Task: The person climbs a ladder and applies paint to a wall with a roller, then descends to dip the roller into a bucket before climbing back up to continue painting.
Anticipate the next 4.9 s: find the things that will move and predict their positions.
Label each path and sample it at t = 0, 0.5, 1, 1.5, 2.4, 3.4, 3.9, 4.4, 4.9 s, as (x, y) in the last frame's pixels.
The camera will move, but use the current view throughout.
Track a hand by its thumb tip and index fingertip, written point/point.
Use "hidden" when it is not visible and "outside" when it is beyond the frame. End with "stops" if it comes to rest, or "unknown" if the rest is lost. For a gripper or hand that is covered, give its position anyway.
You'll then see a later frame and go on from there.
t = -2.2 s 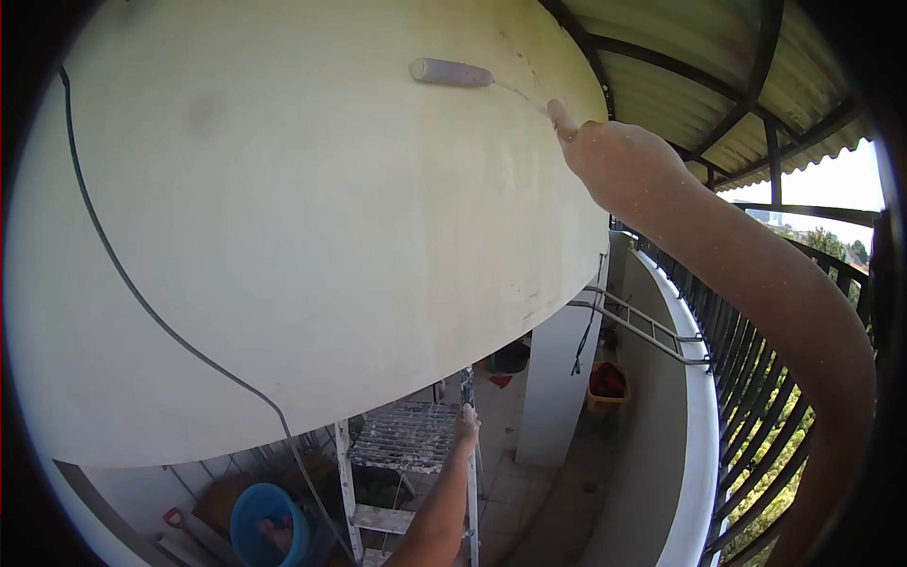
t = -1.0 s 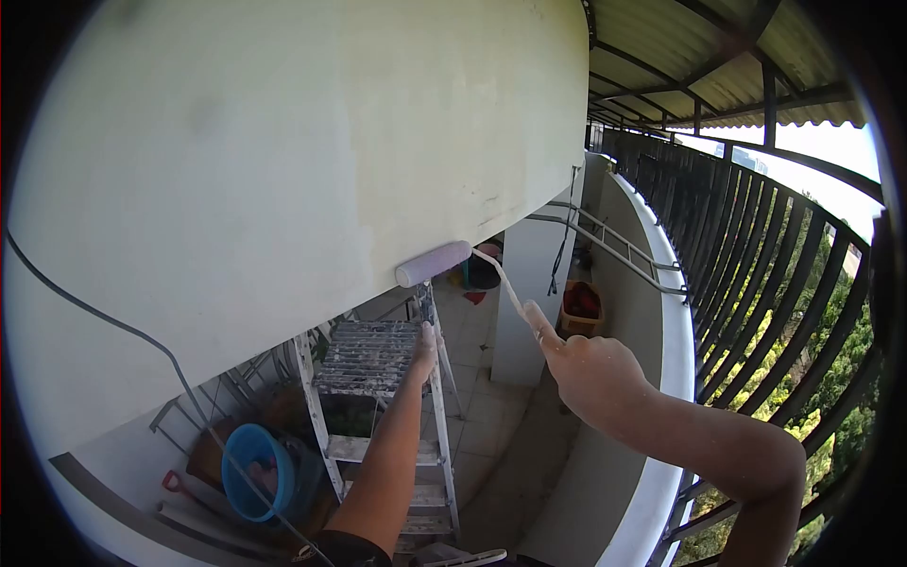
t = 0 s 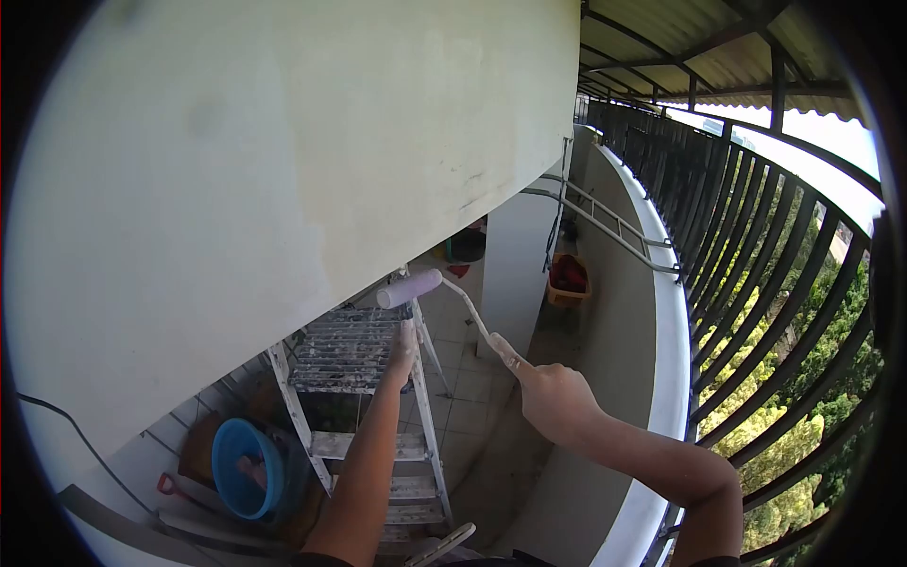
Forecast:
paint roller with purple sleeve: (476, 318) (565, 316) (545, 390) (555, 426) (530, 468) (515, 492) (508, 485) (468, 494) (479, 507)
left hand: (404, 319)/(417, 333) (404, 319)/(422, 329) (404, 322)/(419, 330) (396, 337)/(420, 345) (399, 337)/(423, 345) (394, 559)/(431, 527) (246, 566)/(272, 548) (335, 488)/(336, 488) (474, 540)/(478, 540)
right hand: (539, 390)/(505, 335) (589, 383)/(583, 343) (552, 421)/(557, 397) (550, 444)/(553, 434) (522, 480)/(529, 470) (507, 506)/(515, 493) (498, 500)/(504, 487) (465, 511)/(471, 496) (477, 520)/(481, 507)

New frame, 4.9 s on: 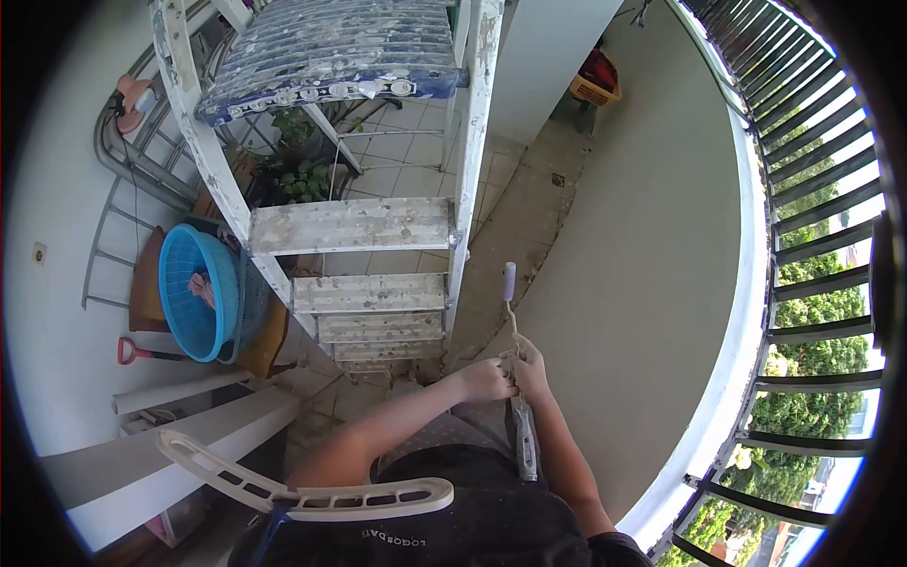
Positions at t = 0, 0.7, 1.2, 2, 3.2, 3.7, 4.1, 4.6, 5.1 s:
paint roller with purple sleeve: (514, 333) (531, 360) (511, 371) (508, 365) (451, 383) (428, 398) (411, 415) (329, 404) (334, 356)
left hand: (507, 391)/(513, 391) (445, 293)/(427, 267) (439, 288)/(428, 270) (440, 283)/(431, 275) (390, 393)/(393, 381) (330, 416)/(331, 409) (322, 412)/(321, 408) (297, 503)/(301, 507) (286, 463)/(291, 467)
right hand: (511, 356)/(515, 333) (524, 374)/(520, 367) (505, 383)/(501, 377) (494, 381)/(499, 371) (448, 399)/(451, 388) (421, 413)/(423, 403) (411, 416)/(412, 418) (333, 419)/(336, 407) (334, 373)/(338, 365)

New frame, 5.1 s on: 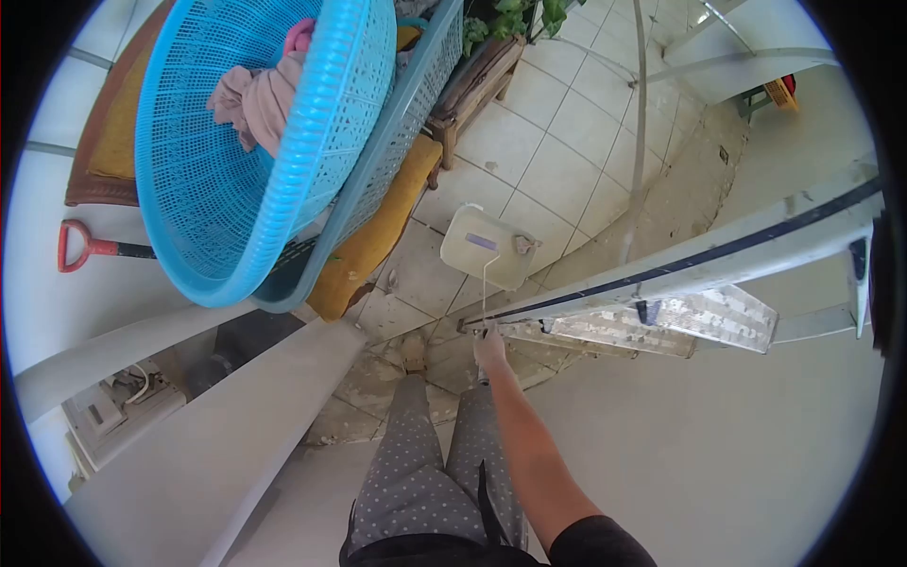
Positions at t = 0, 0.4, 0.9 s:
left hand: (365, 499)/(369, 498) (353, 493)/(358, 495) (343, 497)/(364, 501)
right hand: (480, 333)/(488, 318) (476, 329)/(479, 316) (470, 316)/(480, 302)

